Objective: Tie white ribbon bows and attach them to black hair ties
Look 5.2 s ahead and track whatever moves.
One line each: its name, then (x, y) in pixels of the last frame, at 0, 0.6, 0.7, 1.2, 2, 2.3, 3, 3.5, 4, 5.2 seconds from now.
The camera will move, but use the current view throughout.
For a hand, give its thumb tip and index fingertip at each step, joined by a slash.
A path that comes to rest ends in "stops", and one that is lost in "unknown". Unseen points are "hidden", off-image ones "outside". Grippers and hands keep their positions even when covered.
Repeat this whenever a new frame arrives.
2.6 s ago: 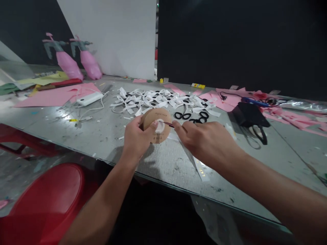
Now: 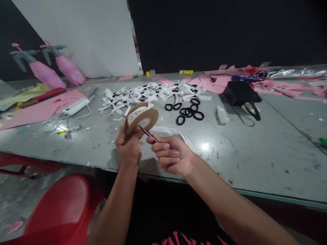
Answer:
brown cardboard ribbon spool: (142, 119) (143, 123) (144, 124) (141, 114) (139, 118) (141, 121) (140, 114) (137, 111) (139, 116) (142, 120)
maroon-handled knife: (150, 135) (160, 135) (163, 134) (150, 119) (157, 119) (148, 117) (149, 122) (147, 124) (156, 125) (162, 114)
left hand: (141, 128)/(130, 119) (139, 123)/(134, 118) (140, 123)/(135, 118) (137, 113)/(133, 109) (138, 112)/(136, 110) (141, 115)/(140, 113) (138, 110)/(134, 101) (135, 112)/(129, 102) (136, 119)/(127, 109) (134, 117)/(136, 117)
right hand: (153, 139)/(154, 140) (151, 127)/(160, 136) (153, 127)/(161, 134) (157, 123)/(163, 126) (159, 125)/(155, 123) (167, 124)/(154, 126) (155, 124)/(160, 135) (150, 124)/(150, 133) (153, 122)/(148, 127) (150, 116)/(155, 117)

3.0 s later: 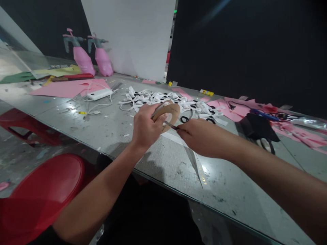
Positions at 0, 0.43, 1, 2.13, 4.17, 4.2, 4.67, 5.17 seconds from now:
brown cardboard ribbon spool: (167, 117) (166, 115) (165, 118) (166, 123) (175, 149) (175, 149) (168, 151) (131, 144)
maroon-handled knife: (174, 127) (173, 129) (182, 131) (189, 123) hidden hidden (177, 128) (187, 128)
white ribbon strip with gold lettering: (195, 157) (195, 157) (195, 157) (195, 157) (195, 157) (195, 157) (195, 157) (170, 136)
left hand: (166, 114)/(165, 105) (164, 114)/(160, 104) (161, 121)/(155, 110) (159, 118)/(158, 119) (169, 146)/(169, 135) (169, 146)/(169, 135) (161, 146)/(159, 132) (132, 139)/(130, 127)
right hand: (178, 131)/(181, 142) (176, 129)/(173, 138) (176, 128)/(173, 132) (177, 122)/(179, 125) (182, 124)/(163, 136) (182, 125)/(162, 137) (178, 132)/(168, 135) (181, 127)/(177, 126)

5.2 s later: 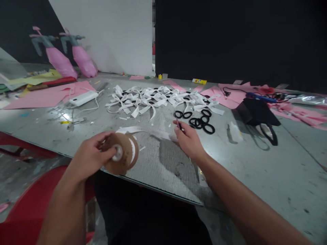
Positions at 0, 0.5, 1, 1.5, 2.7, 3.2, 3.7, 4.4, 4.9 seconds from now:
brown cardboard ribbon spool: (120, 152) (107, 158) (105, 144) (104, 140) stops
maroon-handled knife: (180, 126) (276, 167) (271, 162) (237, 183) (96, 148) (90, 148) (113, 152) (117, 156) (121, 152)
white ribbon strip with gold lettering: (165, 135) (170, 130) (170, 130) (170, 130) (196, 160) (192, 153) (173, 165) (166, 162) (157, 161)
left hand: (119, 147)/(117, 133) (107, 152)/(119, 140) (104, 140)/(117, 130) (103, 141)/(115, 138) (101, 144)/(105, 148) (96, 146)/(99, 149) (109, 153)/(111, 159) (112, 158)/(114, 167) (120, 149)/(120, 161)
right hand: (173, 125)/(169, 124) (274, 166)/(268, 167) (266, 161)/(277, 149) (217, 156)/(219, 149) (237, 171)/(237, 173) (274, 179)/(270, 181) (141, 143)/(143, 132) (125, 140)/(128, 141) (123, 141)/(131, 136)

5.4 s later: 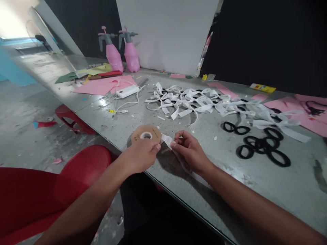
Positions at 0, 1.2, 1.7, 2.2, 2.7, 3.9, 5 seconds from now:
white ribbon strip with gold lettering: (197, 177) (185, 163) (182, 162) (182, 164) (159, 135) (160, 134) (159, 137)
right hand: (170, 143)/(176, 140) (156, 138)/(161, 144) (156, 137)/(161, 143) (157, 138)/(159, 143) (157, 135)/(161, 144) (159, 135)/(163, 143) (157, 137)/(163, 146)

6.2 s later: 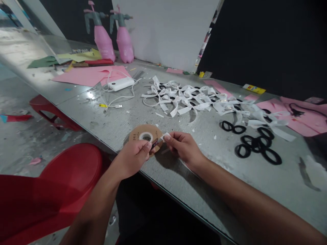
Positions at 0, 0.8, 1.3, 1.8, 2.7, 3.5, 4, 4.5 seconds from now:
maroon-handled knife: (155, 144) (155, 143) (156, 143) (155, 145) (154, 140) (183, 132) hidden hidden
white ribbon strip with gold lettering: (185, 164) (185, 164) (186, 164) (163, 140) (189, 165) (307, 213) (277, 196) (279, 184)
left hand: (152, 144)/(148, 158) (154, 143)/(149, 156) (154, 143)/(151, 156) (155, 144)/(149, 156) (152, 140)/(148, 154) (182, 136)/(177, 139) (252, 122)/(236, 134) (243, 122)/(229, 126)
right hand: (163, 136)/(167, 146) (163, 136)/(168, 146) (164, 135)/(168, 145) (160, 140)/(165, 147) (167, 133)/(168, 139) (254, 122)/(246, 117) (294, 134)/(289, 126) (278, 138)/(268, 131)

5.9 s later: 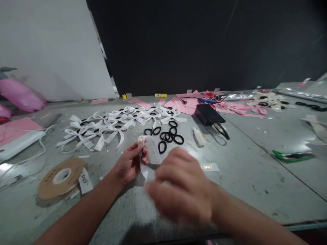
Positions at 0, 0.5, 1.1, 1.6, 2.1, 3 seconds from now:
white ribbon strip with gold lettering: (156, 151) (168, 165) (154, 151) (152, 154) (149, 150) (160, 151)
left hand: (146, 145)/(146, 143) (149, 146)/(149, 144) (152, 148)/(153, 149) (154, 155)/(157, 151) (152, 146)/(154, 141) (159, 154)/(160, 150)

